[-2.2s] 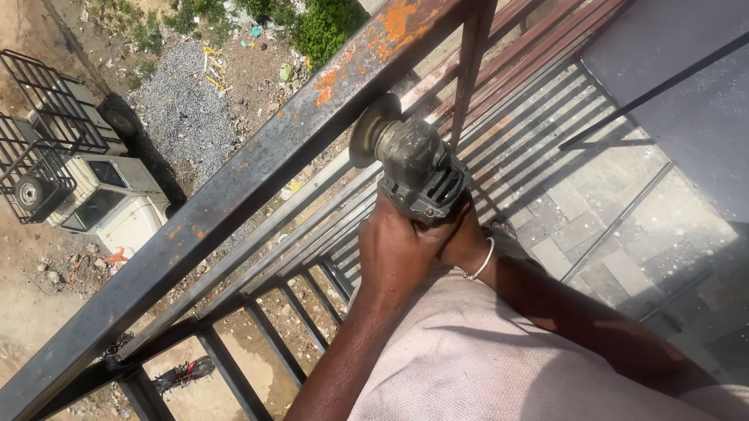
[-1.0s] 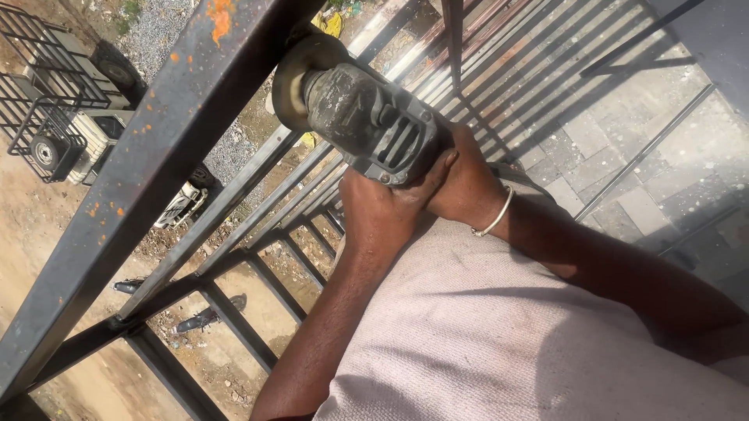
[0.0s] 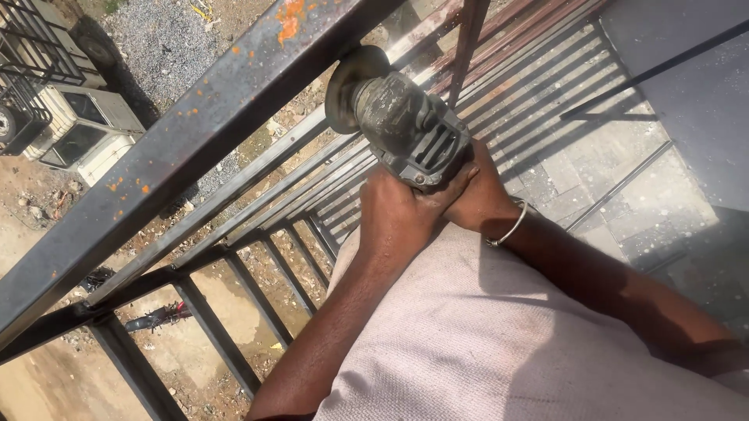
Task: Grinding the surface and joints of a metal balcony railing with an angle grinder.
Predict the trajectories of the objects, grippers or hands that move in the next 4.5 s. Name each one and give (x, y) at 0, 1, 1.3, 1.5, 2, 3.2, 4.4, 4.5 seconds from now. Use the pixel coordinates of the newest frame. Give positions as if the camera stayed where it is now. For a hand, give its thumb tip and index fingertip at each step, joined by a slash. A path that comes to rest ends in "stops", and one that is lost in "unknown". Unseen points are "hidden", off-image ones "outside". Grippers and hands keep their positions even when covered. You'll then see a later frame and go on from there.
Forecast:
angle grinder: (400, 122) (405, 120) (402, 122) (403, 121) (402, 126) (416, 109) (399, 113) (392, 121)
left hand: (469, 175)/(442, 175) (467, 170)/(438, 157) (470, 172)/(444, 159) (471, 171)/(443, 156) (472, 173)/(445, 164) (475, 171)/(437, 162) stops
right hand: (412, 192)/(418, 167) (412, 184)/(423, 151) (416, 188)/(425, 157) (415, 190)/(424, 155) (412, 184)/(420, 157) (413, 187)/(419, 156) (409, 192)/(417, 167) (404, 191)/(413, 164)

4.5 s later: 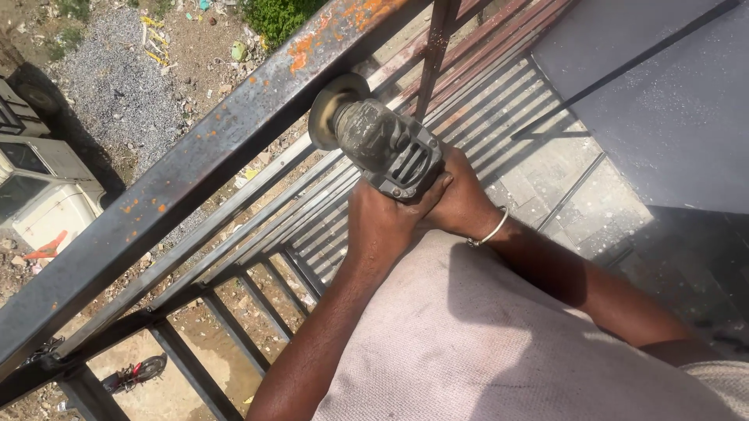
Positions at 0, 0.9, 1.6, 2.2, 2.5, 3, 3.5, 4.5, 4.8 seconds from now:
angle grinder: (378, 140) (468, 74) (490, 57) (478, 73) (478, 76) (478, 76) (467, 72) (493, 65) (493, 72)
left hand: (450, 184)/(421, 178) (533, 124)/(467, 99) (531, 110)/(471, 81) (534, 120)/(482, 88) (540, 118)/(496, 86) (540, 116)/(506, 96) (525, 123)/(528, 117) (547, 117)/(500, 94) (550, 122)/(498, 91)
right hand: (393, 201)/(399, 177) (460, 152)/(455, 136) (464, 126)/(459, 118) (471, 129)/(473, 122) (474, 133)/(479, 125) (477, 136)/(481, 120) (490, 130)/(496, 89) (483, 129)/(487, 101) (484, 131)/(492, 108)

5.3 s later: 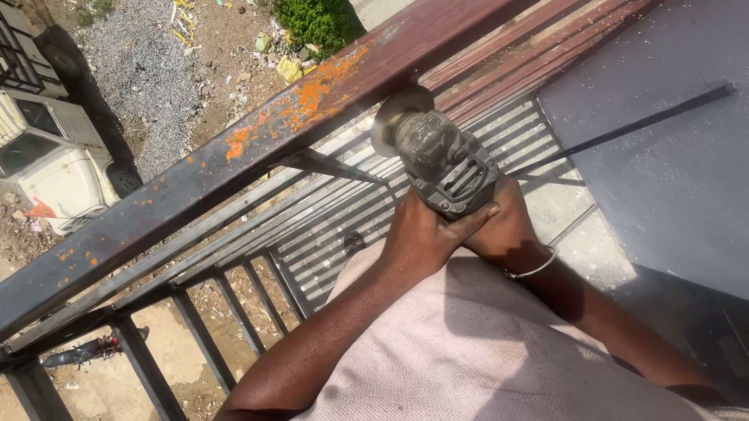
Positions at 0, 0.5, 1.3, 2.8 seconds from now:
angle grinder: (438, 154) (441, 150) (446, 154) outside
left hand: (494, 217)/(470, 190) (497, 213)/(468, 183) (507, 208)/(483, 182) outside
right hand: (440, 209)/(449, 200) (443, 210)/(445, 196) (448, 207)/(459, 192) outside

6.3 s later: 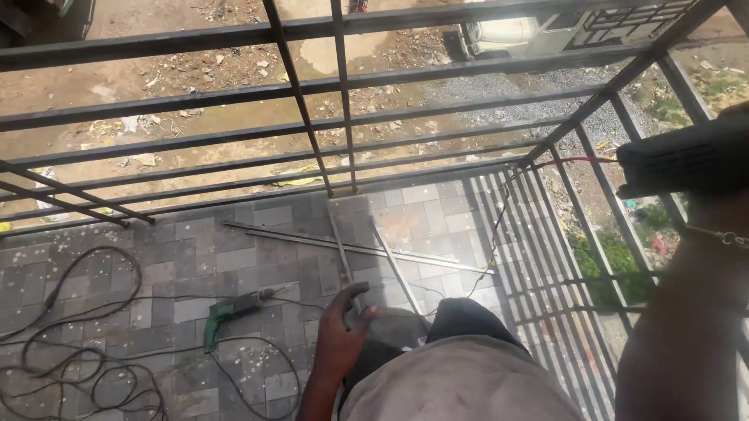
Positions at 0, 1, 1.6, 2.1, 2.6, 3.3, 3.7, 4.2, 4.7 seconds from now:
angle grinder: (691, 158) (491, 6) outside (472, 6) outside outside outside outside outside
left hand: (376, 307)/(364, 290) (456, 83)/(449, 56) (479, 15)/(450, 1) (481, 16)/(448, 2) (490, 11)/outside (491, 9)/(457, 1) (494, 7)/(460, 1) (504, 6)/(470, 1) (511, 2)/outside
right hand: outside/(744, 100) (476, 10)/(473, 13) (441, 26)/(447, 21) (442, 45)/(452, 34) (452, 39)/(455, 35) (465, 29)/(459, 28) (466, 24)/(465, 21) (480, 17)/(474, 21) (480, 21)/(485, 14)

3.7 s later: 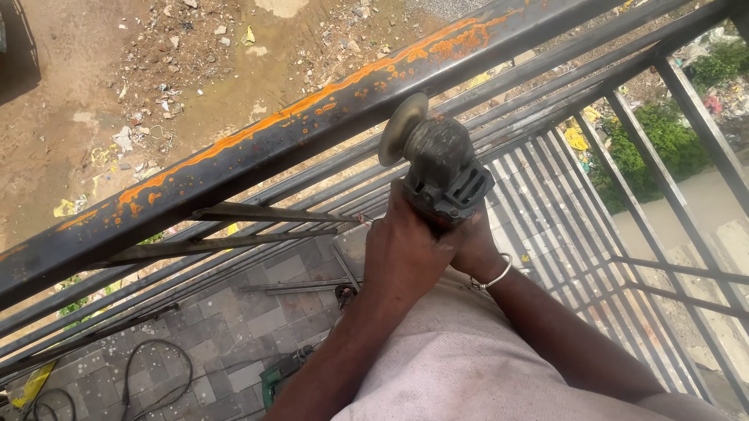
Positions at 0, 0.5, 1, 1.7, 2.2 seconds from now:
angle grinder: (440, 164) (461, 154) (456, 158) (473, 145) (445, 160)
left hand: (476, 223)/(418, 189) (491, 216)/(432, 182) (504, 207)/(442, 170) (520, 202)/(451, 168) (515, 198)/(449, 167)
right hand: (435, 212)/(433, 183) (454, 206)/(448, 176) (457, 204)/(462, 166) (464, 199)/(466, 166) (450, 211)/(447, 193)

